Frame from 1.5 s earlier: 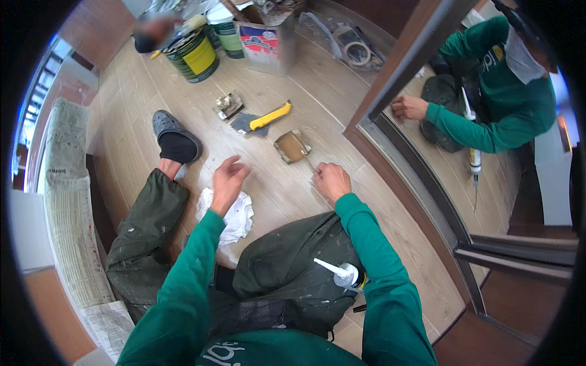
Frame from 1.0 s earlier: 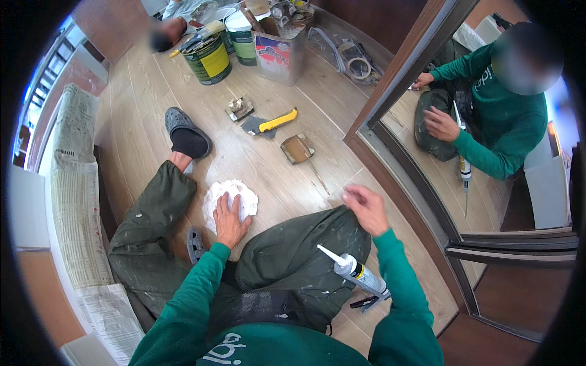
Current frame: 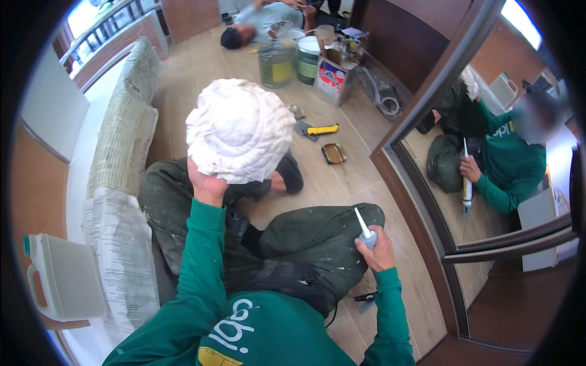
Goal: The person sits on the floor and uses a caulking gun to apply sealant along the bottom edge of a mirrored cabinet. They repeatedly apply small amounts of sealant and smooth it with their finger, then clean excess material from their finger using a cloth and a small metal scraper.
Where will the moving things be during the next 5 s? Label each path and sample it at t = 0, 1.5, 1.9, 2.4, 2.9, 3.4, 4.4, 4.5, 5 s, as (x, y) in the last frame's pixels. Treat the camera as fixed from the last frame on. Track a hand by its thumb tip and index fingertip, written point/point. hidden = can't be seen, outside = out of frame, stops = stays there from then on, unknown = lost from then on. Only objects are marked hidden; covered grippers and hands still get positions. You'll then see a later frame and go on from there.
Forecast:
white cloth rag: (239, 130) (267, 112) (274, 149) stops
caulking gun with sealant tube: (370, 242) (359, 224) (377, 228) (388, 242) (384, 253) (384, 258) stops
crumpled stained wad of tape: (294, 110) (294, 110) (294, 110) (296, 113) (287, 108) (293, 110) (340, 141) (346, 146) (347, 155)
left hand: (192, 136)/(223, 116) (280, 106)/(269, 112) (289, 135)/(282, 129) (291, 119)/(294, 107) (287, 106)/(285, 105) (289, 106)/(294, 109) (331, 164)/(341, 137) (333, 168)/(346, 143) (339, 172)/(341, 143)
right hand: (357, 240)/(369, 229) (347, 230)/(360, 216) (366, 232)/(379, 219) (376, 243)/(391, 234) (370, 253)/(387, 243) (368, 261)/(394, 244) (361, 175)/(367, 160) (349, 157)/(352, 147) (360, 168)/(357, 164)

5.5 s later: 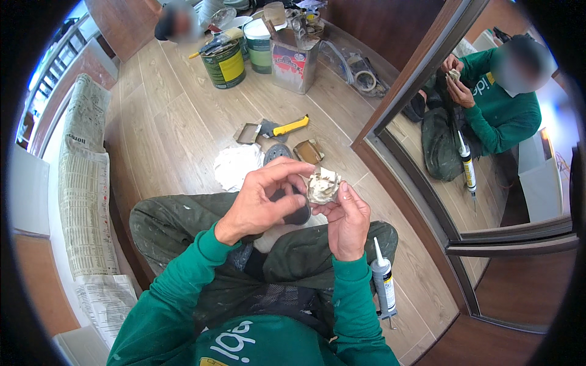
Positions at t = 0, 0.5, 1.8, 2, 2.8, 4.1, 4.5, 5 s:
crumpled stained wad of tape: (322, 186) (322, 189) (320, 205) (326, 206) (308, 211) (298, 208) (285, 205) (288, 231)
left hand: (308, 203)/(314, 171) (302, 186)/(310, 172) (295, 189)/(299, 177) (298, 196)/(299, 173) (294, 199)/(300, 188) (299, 221)/(299, 187) (289, 219)/(289, 197) (290, 244)/(294, 212)
right hand: (340, 185)/(325, 176) (343, 189)/(319, 180) (340, 209)/(317, 185) (348, 205)/(319, 185) (324, 212)/(302, 193) (320, 205)/(301, 197) (308, 205)/(300, 194) (296, 229)/(295, 217)

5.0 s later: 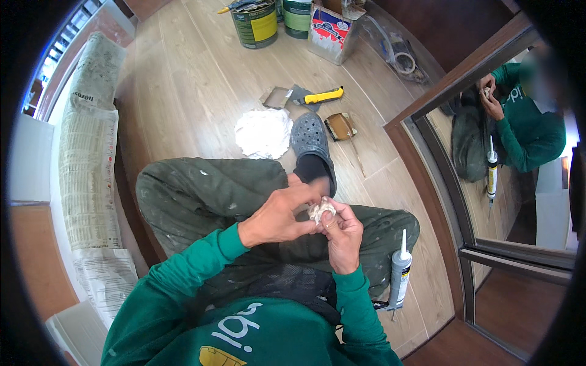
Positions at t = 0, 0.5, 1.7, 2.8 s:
crumpled stained wad of tape: (321, 212) (324, 195) (277, 96) (277, 67)
small metal scraper: (277, 97) (277, 97) (277, 97) (288, 68)
left hand: (317, 225)/(327, 190) (319, 206)/(330, 189) (269, 100)/(267, 97) (268, 74)/(268, 76)
right hand: (325, 209)/(324, 195) (346, 188)/(313, 200) (342, 218)/(338, 215) (334, 220)/(337, 215)

